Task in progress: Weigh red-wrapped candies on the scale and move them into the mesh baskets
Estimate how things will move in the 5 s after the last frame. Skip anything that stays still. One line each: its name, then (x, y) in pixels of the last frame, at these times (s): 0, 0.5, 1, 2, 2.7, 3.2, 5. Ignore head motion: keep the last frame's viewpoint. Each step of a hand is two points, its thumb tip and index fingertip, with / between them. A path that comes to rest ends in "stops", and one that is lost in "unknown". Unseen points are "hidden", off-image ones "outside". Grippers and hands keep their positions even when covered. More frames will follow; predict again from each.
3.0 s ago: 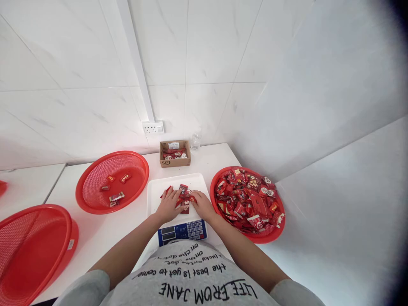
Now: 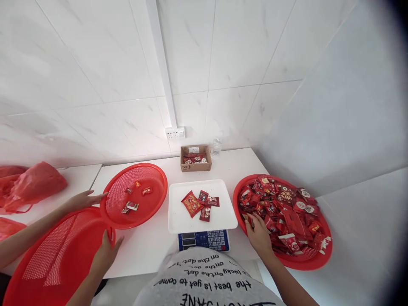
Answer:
red mesh basket: hidden (102, 257) (120, 212) stops
large red and gold snack packet: (192, 203) (192, 203) (192, 203) hidden (121, 207) stops
bunch of dark red candies: (208, 204) (208, 204) (208, 204) (208, 204) (203, 200) (175, 191) (134, 216)

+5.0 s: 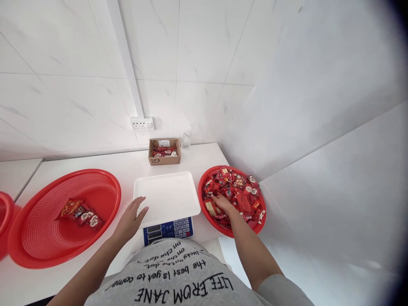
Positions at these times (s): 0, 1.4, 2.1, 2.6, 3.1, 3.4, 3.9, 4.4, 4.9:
small dark red candy: hidden (144, 204) (152, 201) stops
red candy with white label: hidden hidden hidden hidden hidden hidden (210, 192) (169, 211) (160, 189)
red candy with white lettering: hidden hidden hidden hidden hidden hidden hidden (178, 207) (186, 207)
left hand: (146, 207)/(145, 198) (164, 218)/(166, 203) (171, 221)/(175, 202) (167, 222)/(168, 202) (169, 224)/(170, 205) (168, 225)/(170, 205) (165, 223)/(165, 207) (172, 214)/(170, 210) (157, 195)/(159, 186)

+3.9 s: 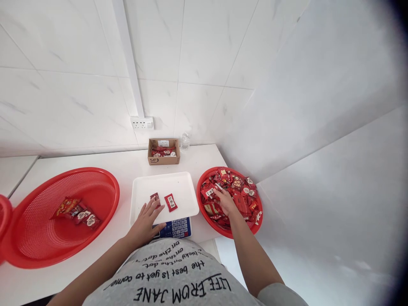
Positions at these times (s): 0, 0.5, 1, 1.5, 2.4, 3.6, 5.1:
red candy with white label: (210, 192) (169, 211) (160, 189) stops
red candy with white lettering: hidden (177, 207) (186, 207) (164, 203) stops
small bright red candy: hidden hidden hidden (174, 206) (195, 209) hidden (210, 222)
left hand: (164, 223)/(165, 206) (172, 214)/(169, 210) (157, 194)/(158, 186) (153, 211)/(157, 201) (162, 212)/(163, 199) (150, 207)/(154, 196) (167, 203)/(169, 192)
right hand: (213, 189)/(212, 187) (173, 203)/(173, 208) (184, 203)/(183, 207) (174, 205)/(173, 201) (192, 212)/(189, 204) (173, 212)/(168, 210) (205, 221)/(208, 215)

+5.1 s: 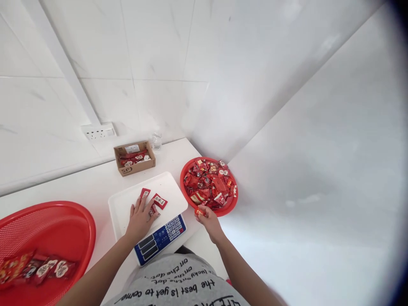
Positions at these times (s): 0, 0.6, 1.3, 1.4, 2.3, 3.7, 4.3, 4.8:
long red packet with gold characters: hidden hidden hidden hidden (201, 185) (176, 210) (177, 210) (175, 207)
left hand: (155, 212)/(154, 200) (149, 219)/(146, 207) (151, 217)/(146, 205) (152, 218)/(146, 205) (160, 216)/(157, 208) (165, 202)/(166, 213) (174, 207)/(174, 217) (174, 215)/(172, 213)
right hand: (197, 214)/(198, 207) (203, 189)/(202, 182) (215, 172)/(214, 168) (217, 169)/(217, 164) (200, 188)/(197, 179) (181, 199)/(186, 209) (181, 199)/(187, 208) (180, 206)/(176, 204)

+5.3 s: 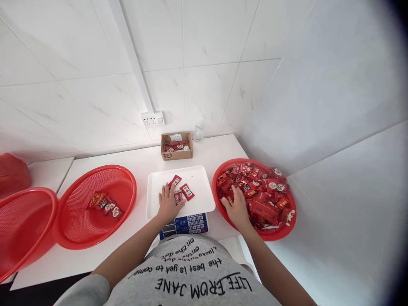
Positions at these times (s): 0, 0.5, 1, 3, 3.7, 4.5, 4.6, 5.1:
red mesh basket: (23, 229) (23, 229) (23, 229) (29, 179) (105, 172) (112, 171) stops
red candy with white label: (187, 192) (187, 183) (187, 189) (177, 195) stops
red candy with white label: (175, 181) (178, 185) hidden (173, 202) stops
red candy with white lettering: (178, 198) (183, 193) hidden (163, 204) (163, 204) (157, 195) (145, 185) (125, 170)
left hand: (183, 199)/(173, 184) (185, 199)/(187, 187) (189, 199)/(191, 190) (80, 185)/(73, 180) (136, 190)/(140, 183) (154, 190)/(156, 187) (145, 182)/(143, 177) (176, 203)/(176, 186)
right hand: (225, 197)/(231, 186) (215, 202)/(219, 191) (215, 202)/(219, 191) (214, 202)/(219, 196) stops

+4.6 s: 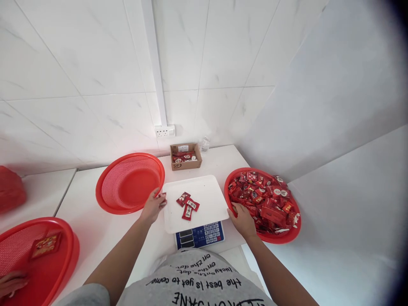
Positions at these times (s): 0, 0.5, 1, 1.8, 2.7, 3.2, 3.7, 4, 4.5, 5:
small dark red candy: (182, 201) (184, 201) (185, 201) (131, 203) stops
red candy with white label: (192, 204) (192, 204) (194, 202) hidden (144, 197) stops
red candy with white label: (187, 212) (187, 212) (188, 204) (138, 194) stops
red candy with white lettering: (159, 196) (139, 181) stops
handful of red candies: hidden hidden hidden hidden hidden hidden hidden (252, 198) (212, 196) (205, 199)
left hand: (163, 192)/(159, 187) (194, 212)/(192, 196) (192, 204)/(193, 201) (160, 197)/(152, 187) (174, 212)/(170, 201) (175, 212)/(172, 202) (175, 213)/(172, 203) (177, 214)/(175, 203) (183, 215)/(182, 204) (186, 222)/(184, 205)
right hand: (229, 209)/(231, 203) (230, 208)/(230, 203) (230, 208)/(231, 204) (232, 205)/(233, 196) (234, 207)/(241, 199) (235, 209)/(237, 204) (244, 207)/(240, 203) (251, 198)/(248, 195) (209, 195)/(210, 193) (209, 188)/(209, 189)

